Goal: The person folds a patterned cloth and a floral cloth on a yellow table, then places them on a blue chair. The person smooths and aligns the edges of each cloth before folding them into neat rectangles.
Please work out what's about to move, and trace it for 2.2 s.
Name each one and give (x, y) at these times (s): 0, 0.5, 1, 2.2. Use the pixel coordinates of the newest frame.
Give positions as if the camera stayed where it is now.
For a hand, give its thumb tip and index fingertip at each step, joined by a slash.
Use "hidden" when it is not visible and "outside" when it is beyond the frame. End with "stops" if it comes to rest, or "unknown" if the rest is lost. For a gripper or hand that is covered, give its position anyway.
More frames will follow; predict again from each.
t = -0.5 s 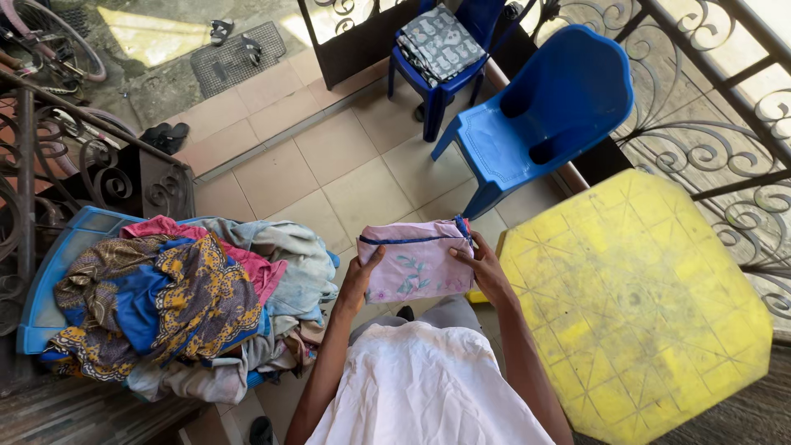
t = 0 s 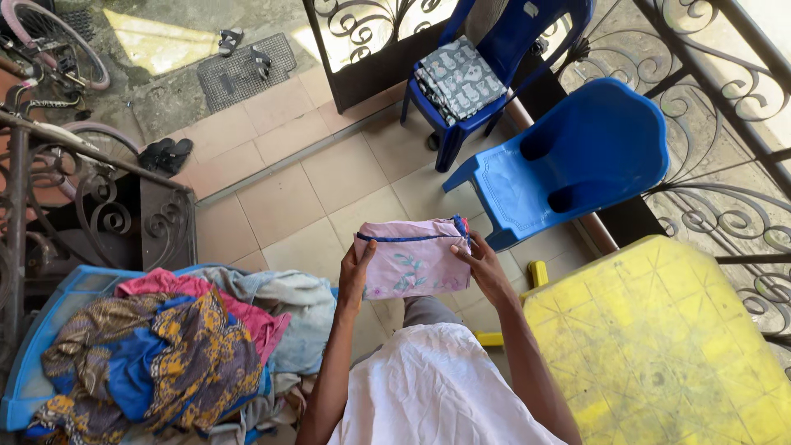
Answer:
folded pink floral cloth: (412, 258) (408, 130) (410, 47) (446, 53)
left hand: (372, 245)/(377, 246) (374, 111)/(371, 122) (393, 7)/(391, 16) (447, 50)/(456, 37)
right hand: (456, 249)/(459, 232) (449, 119)/(452, 115) (448, 54)/(458, 54) (454, 55)/(470, 48)

